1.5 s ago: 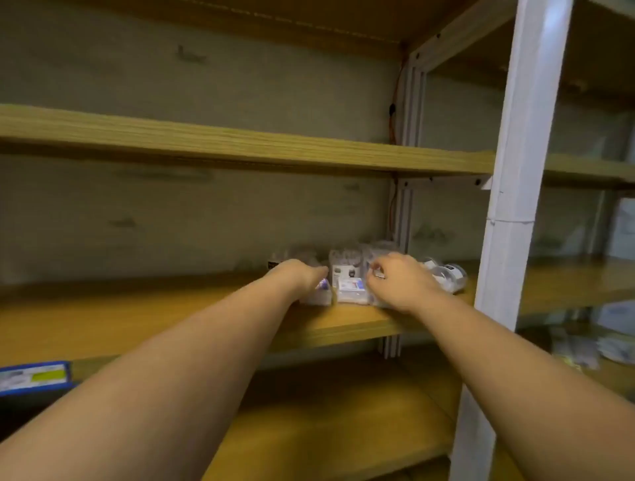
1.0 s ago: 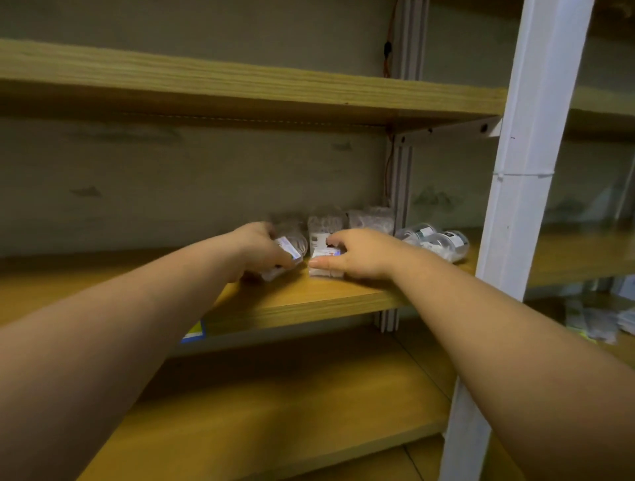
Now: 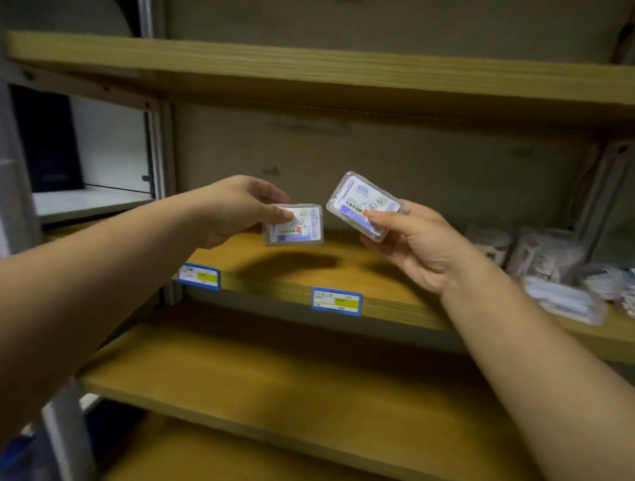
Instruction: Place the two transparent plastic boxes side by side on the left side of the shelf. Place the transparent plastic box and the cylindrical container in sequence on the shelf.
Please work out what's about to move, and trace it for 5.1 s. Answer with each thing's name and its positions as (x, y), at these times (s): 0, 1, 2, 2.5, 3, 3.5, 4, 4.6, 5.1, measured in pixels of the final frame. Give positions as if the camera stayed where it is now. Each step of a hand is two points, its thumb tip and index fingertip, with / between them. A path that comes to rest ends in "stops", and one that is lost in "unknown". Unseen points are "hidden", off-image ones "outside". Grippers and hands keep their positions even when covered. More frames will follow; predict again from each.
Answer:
clear flat floss box with purple label: (295, 224) (200, 199) (185, 201) (185, 201) hidden hidden hidden hidden hidden
clear flat floss box with purple label: (363, 205) (213, 190) (210, 186) (186, 183) (179, 203) (178, 201) (182, 200) stops
left hand: (289, 217)/(291, 204) (186, 190)/(197, 180) (192, 170)/(201, 160) (177, 176)/(182, 163) (170, 196)/(173, 186) (171, 199)/(172, 191) (175, 197)/(180, 190) (203, 197)/(198, 165) (368, 228)/(374, 201)
right hand: (366, 214)/(363, 203) (209, 190)/(215, 190) (217, 188)/(223, 177) (199, 185)/(202, 186) (196, 200)/(204, 199) (195, 199)/(203, 197) (194, 201)/(205, 197) (213, 201)/(230, 189) (390, 230)/(399, 219)

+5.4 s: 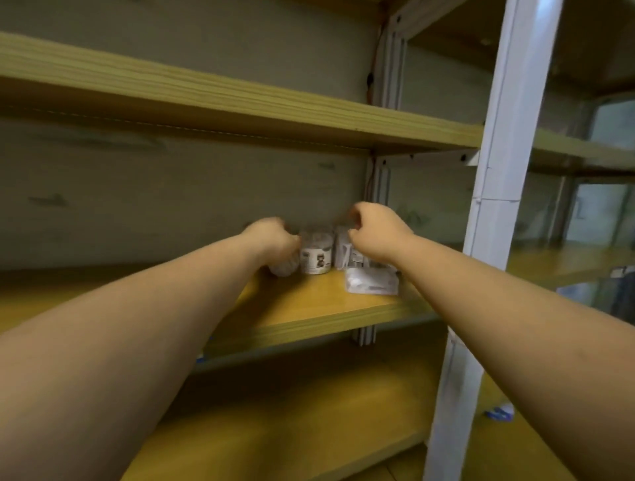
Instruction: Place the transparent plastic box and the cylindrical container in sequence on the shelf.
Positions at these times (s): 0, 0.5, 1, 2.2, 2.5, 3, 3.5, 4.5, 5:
clear flat floss box with purple label: (372, 281) (369, 282) (363, 282) (206, 202) (24, 171) outside outside outside outside
clear cylindrical container with cartoon label: (316, 252) (316, 258) (314, 248) (128, 262) outside outside outside (16, 211) (199, 226)
left hand: (303, 238)/(291, 235) (351, 245)/(316, 225) (337, 216)/(321, 220) (164, 204)/(144, 189) (2, 199)/(6, 208) outside outside outside/(9, 172) (196, 232)/(197, 221)
right hand: (354, 230)/(350, 218) (359, 260)/(367, 268) (371, 294)/(359, 269) (215, 216)/(218, 206) (7, 205)/outside outside outside outside/(26, 191) (192, 221)/(206, 215)

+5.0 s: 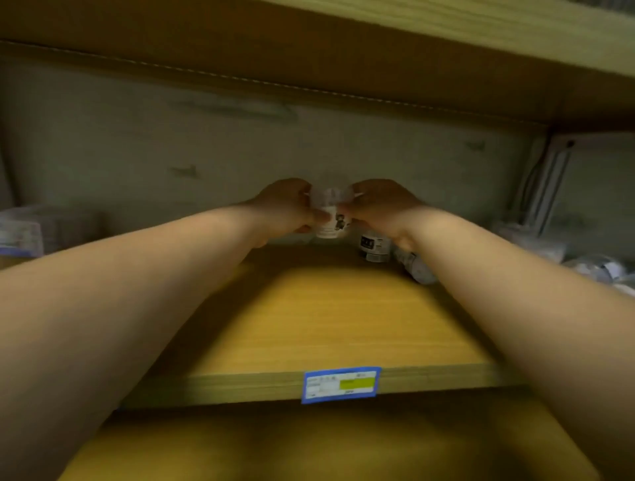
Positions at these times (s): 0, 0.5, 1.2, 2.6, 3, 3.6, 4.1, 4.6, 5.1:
clear cylindrical container with cartoon label: (331, 211) (319, 232) hidden hidden hidden (322, 226) stops
clear cylindrical floss container with black label: (374, 245) (374, 245) (374, 245) (357, 223) (164, 212) (101, 210) (157, 200) (176, 220) (170, 230)
clear cylindrical floss container with black label: (419, 266) (419, 266) (419, 266) (404, 224) (227, 205) (187, 224) (160, 236) hidden hidden
left hand: (329, 219)/(329, 205) (322, 235)/(319, 227) (393, 189)/(391, 170) (377, 231)/(370, 203) (181, 218)/(182, 187) (119, 208)/(113, 180) (167, 181)/(163, 191) (164, 206)/(163, 200) (165, 227)/(161, 211)
right hand: (330, 205)/(338, 199) (338, 227)/(332, 226) (413, 209)/(431, 223) (402, 227)/(397, 211) (206, 196)/(229, 189) (169, 225)/(183, 221) (164, 189)/(170, 184) (186, 219)/(193, 204) (171, 229)/(184, 215)

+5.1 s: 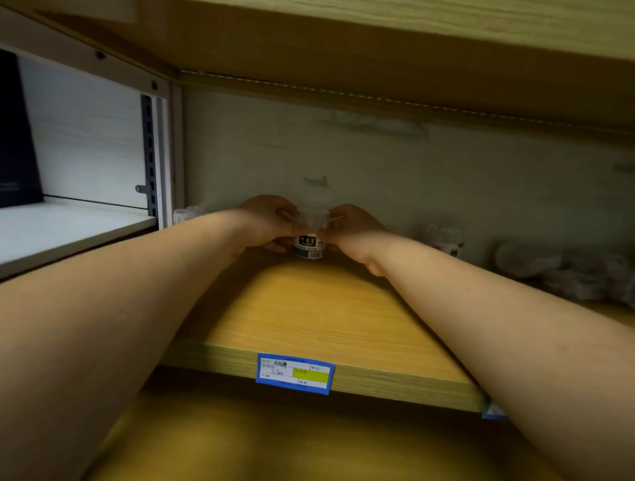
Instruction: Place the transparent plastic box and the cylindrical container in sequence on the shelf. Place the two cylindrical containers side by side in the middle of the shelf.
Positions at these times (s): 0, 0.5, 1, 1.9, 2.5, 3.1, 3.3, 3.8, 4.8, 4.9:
clear flat floss box with purple label: hidden hidden hidden outside outside (485, 273) (356, 258) (206, 207) (184, 226) (184, 226)
clear cylindrical floss container with black label: outside outside outside outside outside (604, 291) (461, 290) (258, 217) (230, 222) (234, 208)
left hand: (311, 231)/(301, 216) (307, 190)/(294, 205) (546, 215)/(537, 216) outside outside (481, 329)/(498, 287) (358, 296)/(351, 241) (185, 204)/(195, 183) (189, 172)/(167, 158) (183, 143)/(195, 158)
right hand: (312, 233)/(319, 221) (359, 226)/(361, 205) outside/(631, 239) outside outside outside/(552, 261) (504, 274)/(417, 254) (220, 197)/(222, 206) (206, 206)/(207, 218) (227, 188)/(220, 195)

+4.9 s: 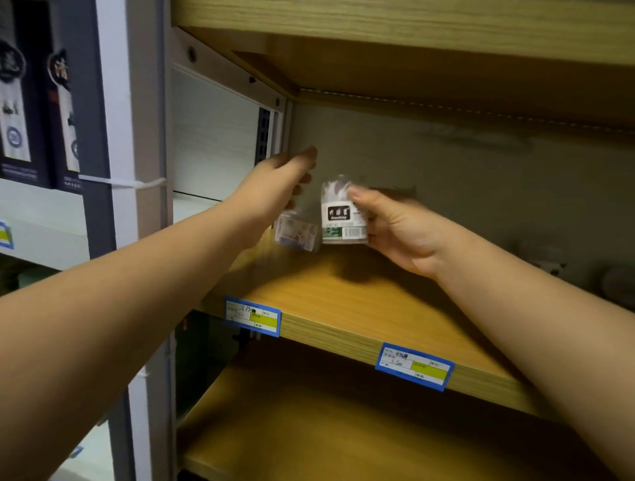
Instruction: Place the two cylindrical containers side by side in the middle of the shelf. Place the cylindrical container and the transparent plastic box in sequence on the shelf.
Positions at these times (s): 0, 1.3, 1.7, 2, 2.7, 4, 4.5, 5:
clear cylindrical floss container with black label: (343, 211) (423, 258) (422, 258) (423, 256) (434, 259) hidden hidden outside
left hand: (317, 154)/(315, 166) (416, 245)/(411, 226) (415, 252)/(401, 219) (418, 257)/(392, 210) (463, 260)/(434, 211) outside outside outside
right hand: (348, 194)/(333, 199) (416, 243)/(411, 237) (416, 244)/(411, 239) (417, 244)/(416, 237) (439, 255)/(441, 241) outside outside outside

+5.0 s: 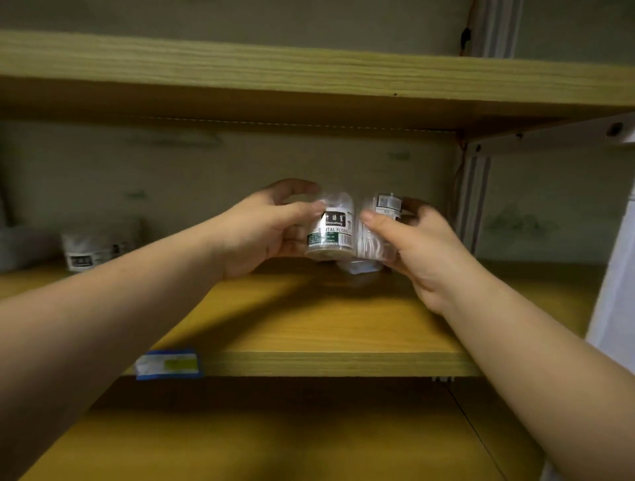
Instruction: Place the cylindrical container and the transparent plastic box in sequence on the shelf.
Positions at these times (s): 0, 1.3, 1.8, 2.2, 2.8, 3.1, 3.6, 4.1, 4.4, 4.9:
clear cylindrical floss container with black label: (330, 227) (42, 267) (53, 268) stops
clear cylindrical floss container with black label: (378, 227) (46, 260) outside outside (44, 280) (45, 273) stops
clear cylindrical container of floss picks: (326, 245) (326, 245) (326, 245) (326, 245) (326, 245) (326, 245) (326, 245) (319, 255) (305, 245) (202, 239)
clear flat floss box with purple label: (356, 260) (356, 260) (356, 260) (356, 260) (356, 260) (356, 260) (356, 260) (352, 263) (353, 248) (267, 212)
left hand: (326, 211)/(325, 195) (50, 264)/(65, 231) outside/(28, 232) outside outside/(16, 263) outside/(6, 161) (335, 213)/(336, 188) (342, 249)/(337, 224) (322, 236)/(308, 202) (221, 236)/(210, 213)
right hand: (360, 217)/(381, 206) (41, 262)/(71, 243) (17, 282)/outside outside/(7, 238) (8, 303)/(56, 261) (143, 277)/(172, 237) (374, 238)/(376, 220) (367, 278)/(357, 256) (345, 263)/(346, 214) (272, 203)/(266, 216)

